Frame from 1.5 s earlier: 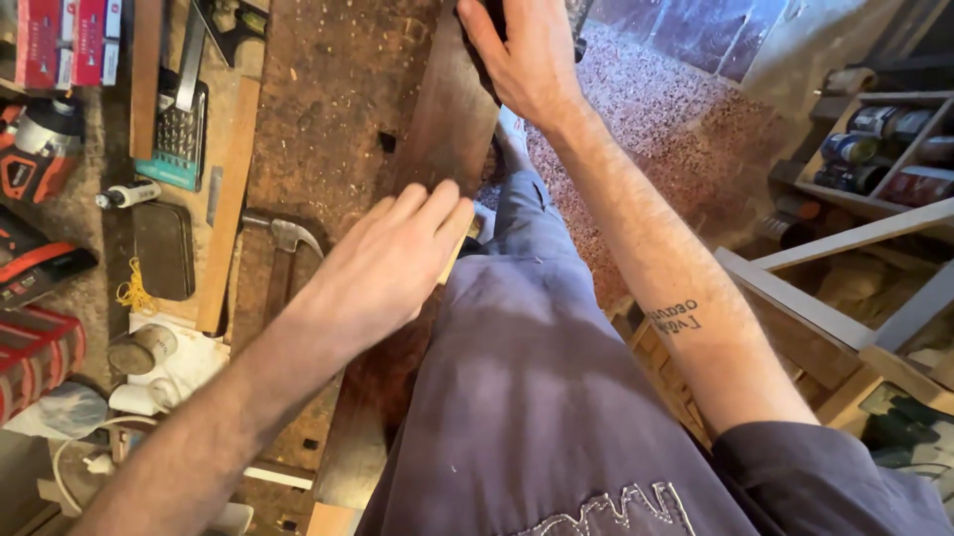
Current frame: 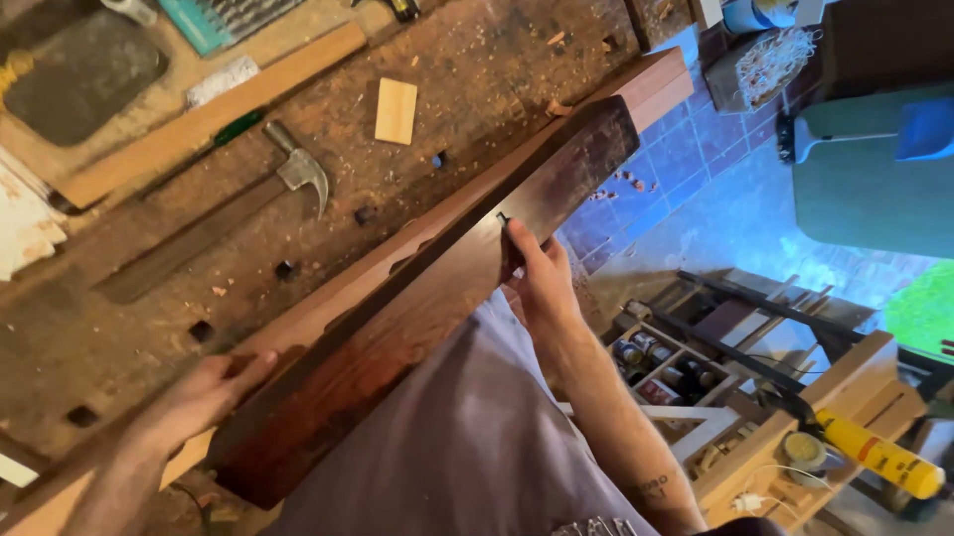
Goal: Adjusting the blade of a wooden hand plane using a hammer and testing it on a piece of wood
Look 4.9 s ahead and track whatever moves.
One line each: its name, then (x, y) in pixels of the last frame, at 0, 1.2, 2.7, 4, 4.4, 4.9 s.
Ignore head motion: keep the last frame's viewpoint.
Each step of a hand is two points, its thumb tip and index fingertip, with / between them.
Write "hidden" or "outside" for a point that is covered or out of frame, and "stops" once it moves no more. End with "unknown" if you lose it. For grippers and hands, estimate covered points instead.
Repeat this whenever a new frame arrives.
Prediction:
long dark wooden hand plane: (435, 290) (429, 325) (526, 290) (451, 262) (451, 258) (463, 256)
claw hammer with wooden handle: (236, 213) (236, 213) (236, 213) (238, 208) (318, 388) (415, 425)
left hand: (306, 352)/(296, 380) (333, 349)/(336, 341) (453, 422)/(438, 385) (301, 212)/(273, 181) (383, 370)/(379, 349) (468, 394)/(469, 367)
right hand: (511, 225)/(510, 227) (569, 252)/(511, 236) (568, 233)/(506, 214) (530, 246)/(520, 244) (520, 240)/(517, 238) (502, 239)/(512, 226)

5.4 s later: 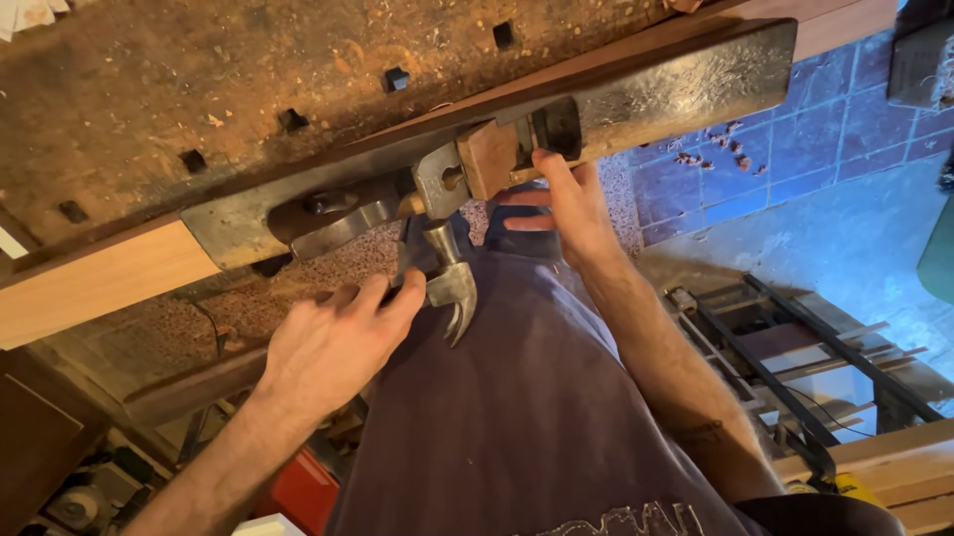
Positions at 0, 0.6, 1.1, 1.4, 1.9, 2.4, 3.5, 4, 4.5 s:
long dark wooden hand plane: (480, 156) (485, 155) (486, 153) (482, 155) (484, 153) (483, 154) (468, 174) (493, 206) (505, 192)
claw hammer with wooden handle: (343, 325) (332, 322) (318, 325) (320, 326) (312, 331) (171, 101) (251, 52) stops
left hand: (402, 309)/(408, 284) (399, 308)/(408, 284) (389, 306)/(407, 282) (387, 311)/(403, 284) (386, 314)/(407, 285) (239, 84)/(216, 40) (358, 289)/(323, 250) (316, 185)/(308, 240) (355, 155)/(330, 186)
right hand: (538, 156)/(550, 151) (533, 151)/(549, 144) (535, 156)/(548, 145) (535, 156)/(547, 146) (536, 157)/(546, 146) (549, 157)/(543, 166) (567, 159)/(578, 158) (698, 118)/(633, 97) (682, 107)/(671, 124)

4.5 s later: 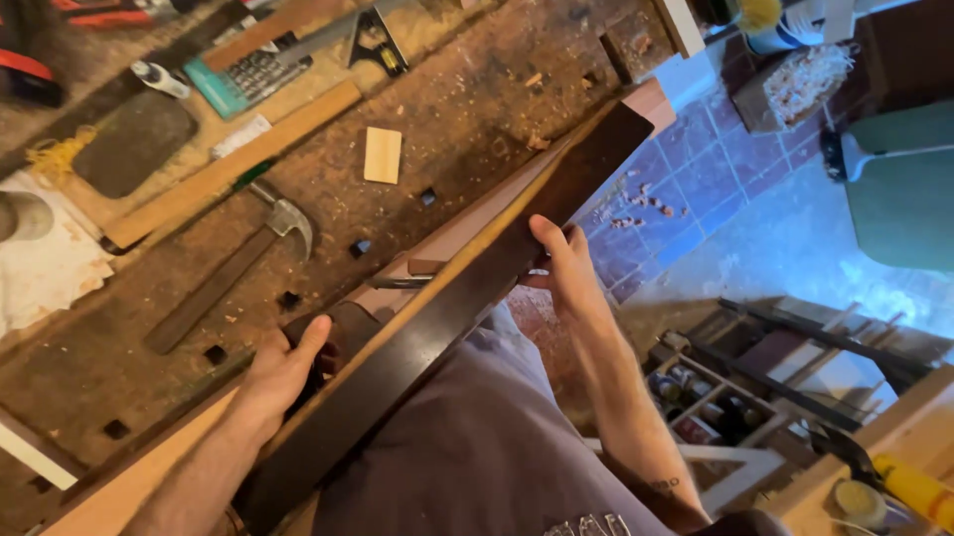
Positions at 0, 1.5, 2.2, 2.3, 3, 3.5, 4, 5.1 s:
long dark wooden hand plane: (447, 305) (460, 273) (489, 273) stops
small pale wood block: (383, 155) (383, 155) (509, 221) (505, 226) (500, 244) (472, 305) (460, 308) (425, 276)
left hand: (338, 313)/(325, 339) (387, 186)/(397, 106) (516, 211)/(570, 201) (500, 219)/(569, 207) (530, 262)/(585, 232) (520, 285)/(559, 290) (483, 290)/(551, 284) (440, 258)/(507, 257)
right hand: (537, 220)/(545, 227) (543, 196)/(540, 192) (581, 204)/(557, 195) (581, 208)/(561, 197) (588, 214)/(564, 203) (604, 218)/(570, 212) (609, 214)/(570, 211) (603, 209)/(564, 204)

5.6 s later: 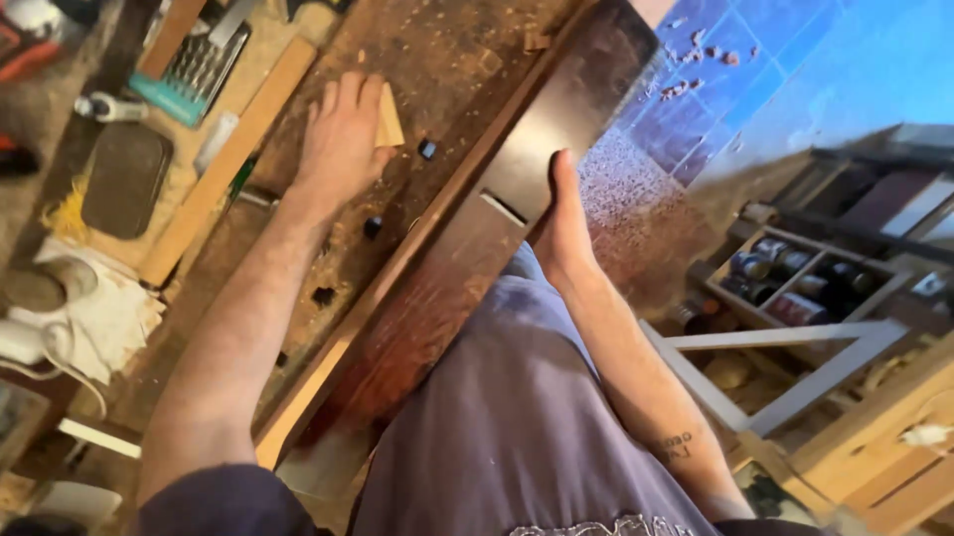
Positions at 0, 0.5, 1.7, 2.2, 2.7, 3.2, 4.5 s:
long dark wooden hand plane: (470, 253) (427, 259) (424, 265) (434, 265) (417, 262) (447, 261) (474, 254)
claw hammer with wooden handle: (283, 238) (220, 269) (269, 279) (270, 277) (244, 262) (213, 242) hidden
small pale wood block: (385, 116) (371, 106) (371, 106) (371, 106) (371, 106) (371, 106) (474, 197)
left hand: (393, 153)/(380, 75) (275, 262)/(228, 237) (286, 232)/(291, 260) (289, 232)/(302, 260) (266, 218)/(276, 208) (274, 220)/(253, 201) (468, 220)/(534, 161)
right hand: (566, 157)/(514, 154) (497, 165)/(462, 175) (432, 267)/(432, 269) (444, 270)/(445, 267) (426, 265)/(425, 267) (453, 275)/(466, 262) (491, 259)/(501, 222)

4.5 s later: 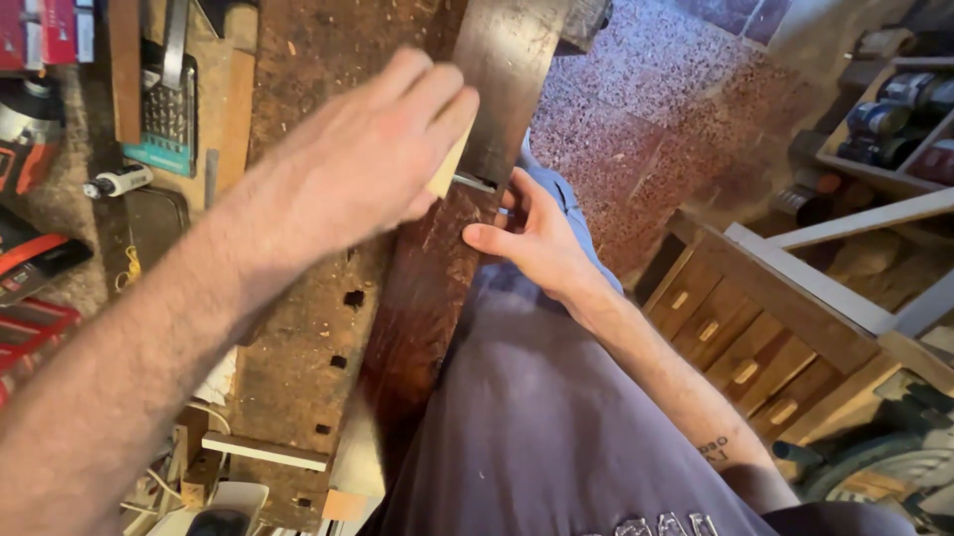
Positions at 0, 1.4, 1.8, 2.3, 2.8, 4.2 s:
long dark wooden hand plane: (447, 231) (444, 224) (432, 223) (408, 230) (420, 260) (424, 252)
claw hammer with wooden handle: hidden hidden hidden (232, 293) (257, 326) (247, 306)
small pale wood block: (447, 156) (495, 141) (367, 176) (293, 103) stops
left hand: (415, 197)/(468, 99) (472, 130)/(531, 81) (341, 204)/(365, 127) (236, 220)/(218, 173) (249, 272)/(260, 272) (258, 261)/(230, 244)
right hand: (464, 233)/(473, 182) (466, 239)/(470, 185) (455, 239)/(455, 180) (444, 243)/(433, 230) (440, 226)/(426, 226) (446, 217)/(430, 219)

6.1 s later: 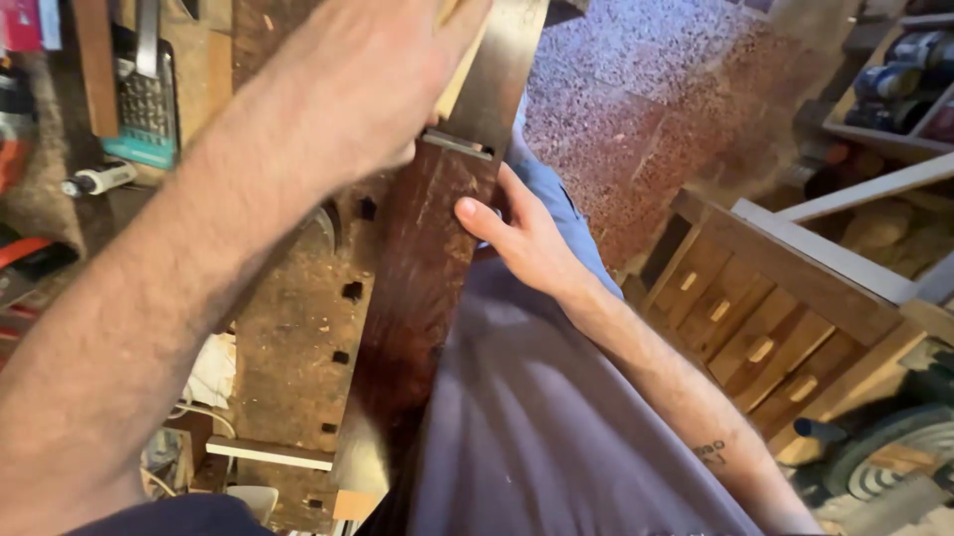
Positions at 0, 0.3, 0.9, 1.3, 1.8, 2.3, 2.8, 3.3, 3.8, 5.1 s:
long dark wooden hand plane: (443, 194) (460, 194) (455, 204) (452, 206) (458, 209) (431, 213) (435, 213) (437, 206) (443, 200) (459, 212)
small pale wood block: hidden (423, 190) (475, 112) (459, 176) (467, 119) (453, 116) (438, 113) (411, 168) hidden (401, 201)
right hand: (464, 201)/(457, 169) (471, 203)/(468, 175) (473, 215)/(468, 183) (472, 226)/(474, 201) (470, 228)/(464, 195) (462, 228)/(461, 209) (461, 224)/(453, 191) (461, 228)/(455, 196) (464, 225)/(456, 183) (478, 273)/(529, 155)

